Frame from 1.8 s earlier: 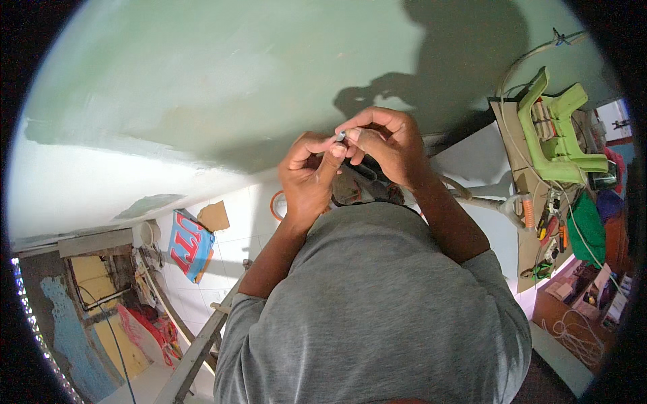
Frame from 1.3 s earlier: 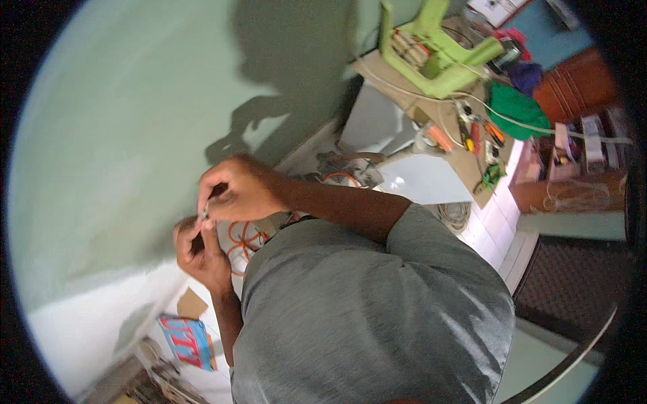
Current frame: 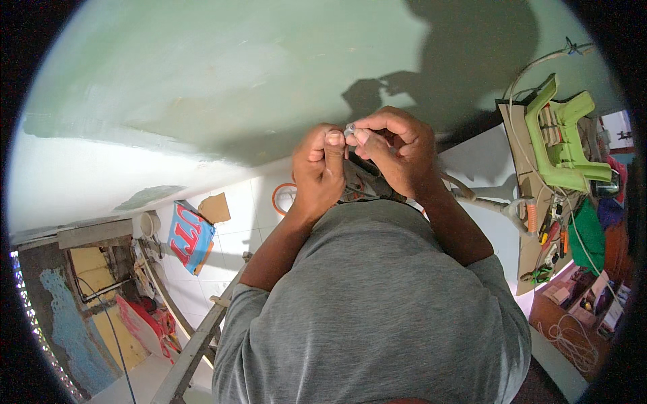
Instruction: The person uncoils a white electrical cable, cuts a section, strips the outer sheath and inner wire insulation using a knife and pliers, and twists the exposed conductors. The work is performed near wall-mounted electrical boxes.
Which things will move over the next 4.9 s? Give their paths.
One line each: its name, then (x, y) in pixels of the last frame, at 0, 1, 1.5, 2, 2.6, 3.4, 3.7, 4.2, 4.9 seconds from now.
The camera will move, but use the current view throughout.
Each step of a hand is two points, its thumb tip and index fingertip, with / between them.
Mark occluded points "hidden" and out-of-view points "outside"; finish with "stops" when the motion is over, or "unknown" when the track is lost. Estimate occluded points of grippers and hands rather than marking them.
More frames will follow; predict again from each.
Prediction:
grey electrical wire: (348, 139) (351, 145) (329, 149) (334, 162) (364, 148) (361, 133) (359, 127) (338, 133) (298, 158)
orange-handled pliers: (563, 238) (563, 238) (563, 238) (563, 238) (563, 238) hidden hidden hidden (435, 159)
left hand: (337, 132)/(347, 142) (340, 142)/(343, 151) (318, 143)/(325, 149) (332, 138)/(333, 132) (359, 137)/(358, 125) (375, 138)/(371, 127) (379, 123)/(380, 121) (356, 122)/(351, 116) (296, 127)/(302, 125)
right hand: (361, 138)/(357, 130) (357, 143)/(354, 140) (352, 149)/(348, 128) (540, 219)/(535, 219) (541, 276)/(538, 283) (556, 232)/(560, 228) (557, 229)/(561, 229) (578, 252)/(577, 251) (429, 181)/(421, 155)

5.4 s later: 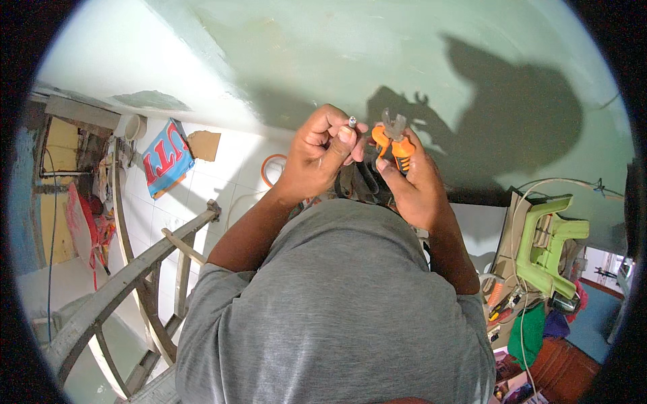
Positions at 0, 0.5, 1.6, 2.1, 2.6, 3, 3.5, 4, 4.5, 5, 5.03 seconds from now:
grey electrical wire: (346, 139) (362, 142) (377, 150) (379, 155) (385, 152) (356, 125) (260, 107) (178, 119) (257, 126) (387, 155) (406, 162)
orange-handled pliers: (394, 142) (390, 151) (392, 175) (392, 180) (392, 175) (415, 171) (437, 192) (442, 207) (484, 245) (434, 242) (433, 244)
pale outer cable sheath: hidden hidden hidden hidden hidden (392, 132) (386, 138) (351, 151) (468, 215) hidden hidden
blue insulated wire: hidden hidden hidden hidden hidden hidden (299, 120) (234, 128) hidden hidden hidden
left hand: (351, 132)/(354, 131) (363, 140)/(363, 145) (381, 159)/(374, 135) (382, 166)/(379, 146) (382, 160)/(381, 152) (324, 112)/(331, 109) (229, 96)/(238, 92) (150, 115)/(156, 115) (101, 158)/(107, 158) (377, 140)/(374, 137) (396, 145)/(394, 141)
right hand: (385, 161)/(385, 130) (397, 158)/(394, 115) (384, 190)/(386, 167) (382, 198)/(381, 183) (383, 197)/(379, 183) (401, 193)/(398, 174) (420, 211)/(423, 190) (427, 227)/(429, 210) (471, 251)/(472, 245) (428, 253)/(429, 246) (425, 255)/(427, 247)

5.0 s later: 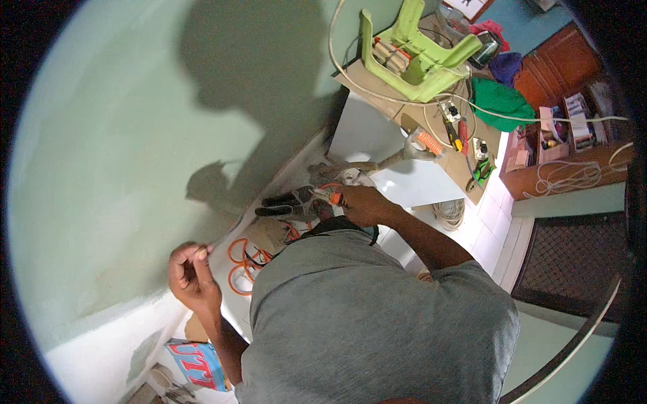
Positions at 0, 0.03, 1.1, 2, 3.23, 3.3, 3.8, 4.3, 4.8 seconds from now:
grey electrical wire: (214, 243) (222, 233) (354, 115) (289, 185) (225, 196) (223, 206) (194, 223) (189, 252) (187, 287)
orange-handled pliers: (337, 199) (338, 201) (356, 200) (452, 140) (440, 139) stops
left hand: (197, 251)/(195, 250) (202, 240)/(199, 239) (365, 115)/(365, 100) (286, 181)/(292, 187) (227, 208)/(242, 211) (221, 215)/(236, 217) (197, 238)/(199, 230) (158, 250)/(171, 240) (137, 274)/(147, 262)
right hand: (345, 209)/(341, 202) (347, 212)/(342, 203) (364, 210)/(362, 200) (440, 147)/(444, 136) (230, 194)/(225, 193) (224, 201)/(223, 201) (196, 223)/(207, 219) (207, 243)/(208, 236) (227, 206)/(213, 195)

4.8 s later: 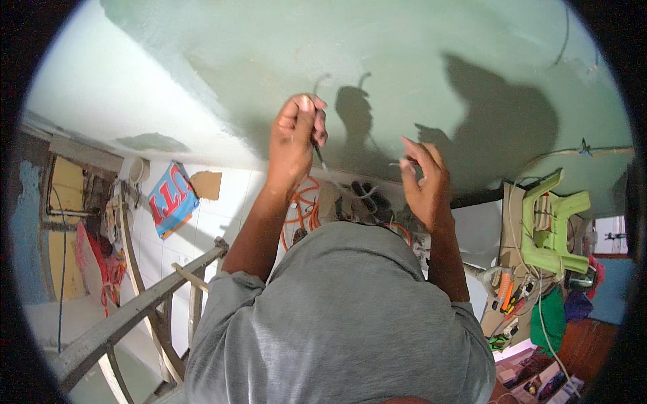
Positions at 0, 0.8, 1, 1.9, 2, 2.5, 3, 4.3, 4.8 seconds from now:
grey electrical wire: (319, 157) (350, 159) (346, 166) (323, 160) (313, 157) (333, 154) stops
left hand: (306, 100)/(320, 106) (349, 131)/(357, 139) (350, 136)/(352, 147) (297, 109)/(307, 115) (281, 103)/(294, 108) (323, 111)/(332, 119) (317, 113)/(326, 119) (336, 136)/(352, 147) (329, 130)/(338, 140)
right hand: (406, 160)/(408, 144) (354, 173)/(358, 169) (351, 181)/(358, 176) (399, 168)/(393, 172) (410, 170)/(406, 171) (341, 176)/(344, 175) (348, 177)/(359, 176) (351, 183)/(348, 185) (347, 182)/(359, 180)

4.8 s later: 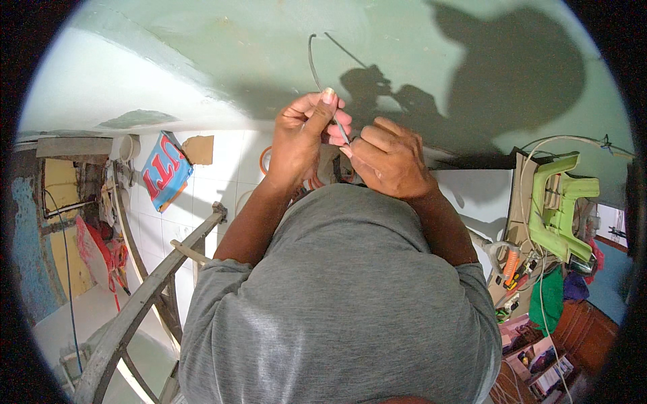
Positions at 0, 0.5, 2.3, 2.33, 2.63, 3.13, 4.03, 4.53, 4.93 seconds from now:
grey electrical wire: (337, 121) (324, 116) (297, 111) (297, 113) (309, 110) (299, 111) (259, 90) (325, 124) (336, 120)
left hand: (327, 94)/(339, 106) (288, 81)/(305, 84) (294, 104)/(300, 110) (294, 104)/(299, 110) (306, 110)/(315, 110) (312, 116)/(314, 126) (256, 85)/(263, 91) (315, 137)/(309, 137) (320, 125)/(315, 127)
right hand: (351, 155)/(365, 155) (374, 143)/(383, 146) (332, 146)/(337, 141) (333, 144)/(338, 140) (337, 137)/(338, 134) (339, 146)/(340, 140) (338, 151)/(335, 141) (359, 133)/(348, 135) (347, 135)/(342, 126)

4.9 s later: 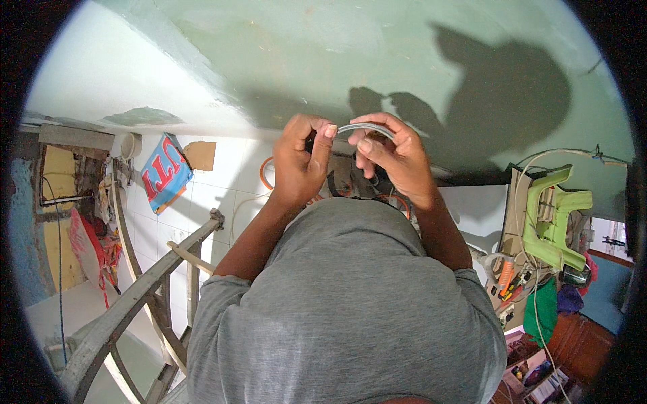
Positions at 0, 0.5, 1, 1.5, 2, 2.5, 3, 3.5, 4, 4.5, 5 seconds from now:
grey electrical wire: (349, 127) (357, 131) (353, 131) (351, 129) (349, 129) (365, 149) (364, 150) (346, 164) (353, 145) (357, 162) (392, 172)
left hand: (334, 131)/(329, 132) (340, 131)/(340, 144) (337, 133)/(337, 149) (335, 131)/(337, 141) (341, 125)/(340, 145) (352, 140)/(350, 167) (355, 145)/(356, 158) (343, 151)/(350, 166) (333, 139)/(339, 164) (347, 147)/(348, 169) (355, 155)/(361, 164)
right hand: (359, 141)/(354, 133) (356, 137)/(352, 133) (359, 137)/(354, 135) (368, 129)/(360, 129) (386, 137)/(380, 119) (371, 159)/(363, 139) (375, 146)/(368, 138) (363, 156)/(362, 138) (384, 130)/(376, 124) (385, 131)/(368, 144) (437, 122)/(424, 134)

